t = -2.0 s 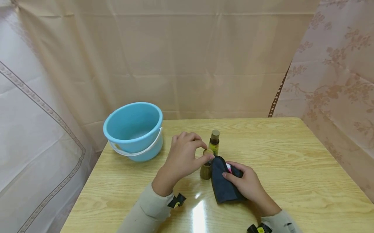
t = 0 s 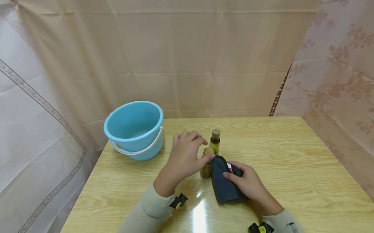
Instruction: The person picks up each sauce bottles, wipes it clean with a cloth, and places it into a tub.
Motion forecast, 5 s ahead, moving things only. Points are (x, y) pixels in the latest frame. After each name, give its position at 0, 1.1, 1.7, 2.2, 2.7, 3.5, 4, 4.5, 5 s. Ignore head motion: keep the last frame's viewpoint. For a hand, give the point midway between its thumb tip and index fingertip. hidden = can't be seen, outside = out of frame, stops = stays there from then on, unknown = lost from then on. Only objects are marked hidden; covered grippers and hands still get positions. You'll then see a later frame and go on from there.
dark grey folded cloth: (227, 180) (225, 172) (225, 180) (225, 180) (226, 172) (225, 176) (224, 179) (225, 175) (226, 173)

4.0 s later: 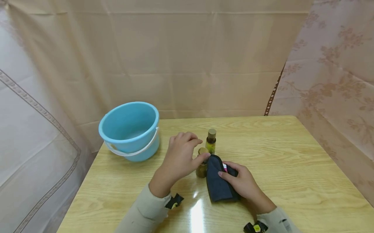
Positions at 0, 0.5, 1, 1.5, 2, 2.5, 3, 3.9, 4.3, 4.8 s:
dark grey folded cloth: (221, 179) (221, 174) (222, 172) (221, 177) (221, 180) (220, 174) (221, 170) (220, 178) (221, 181) (225, 178)
right hand: (219, 166) (222, 162) (224, 161) (220, 165) (220, 167) (222, 162) (225, 160) (219, 166) (220, 168) (224, 164)

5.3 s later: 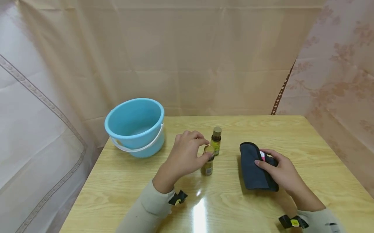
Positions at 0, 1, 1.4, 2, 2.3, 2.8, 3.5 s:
dark grey folded cloth: (257, 168) (263, 171) (271, 174) stops
left hand: (212, 150) (212, 152) (211, 152) (211, 153) (211, 154) (210, 153) (119, 107)
right hand: (256, 154) (268, 159) (249, 162) (237, 163) (235, 162) (230, 151) (215, 151)

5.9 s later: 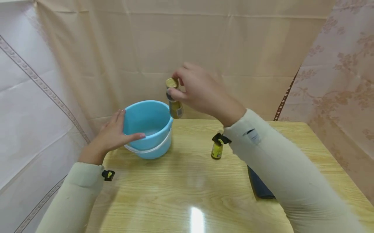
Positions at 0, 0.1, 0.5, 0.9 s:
brown sauce bottle with gold cap: hidden (168, 101) (153, 121) (156, 129)
light blue plastic bucket: hidden (148, 129) (154, 131) (156, 133)

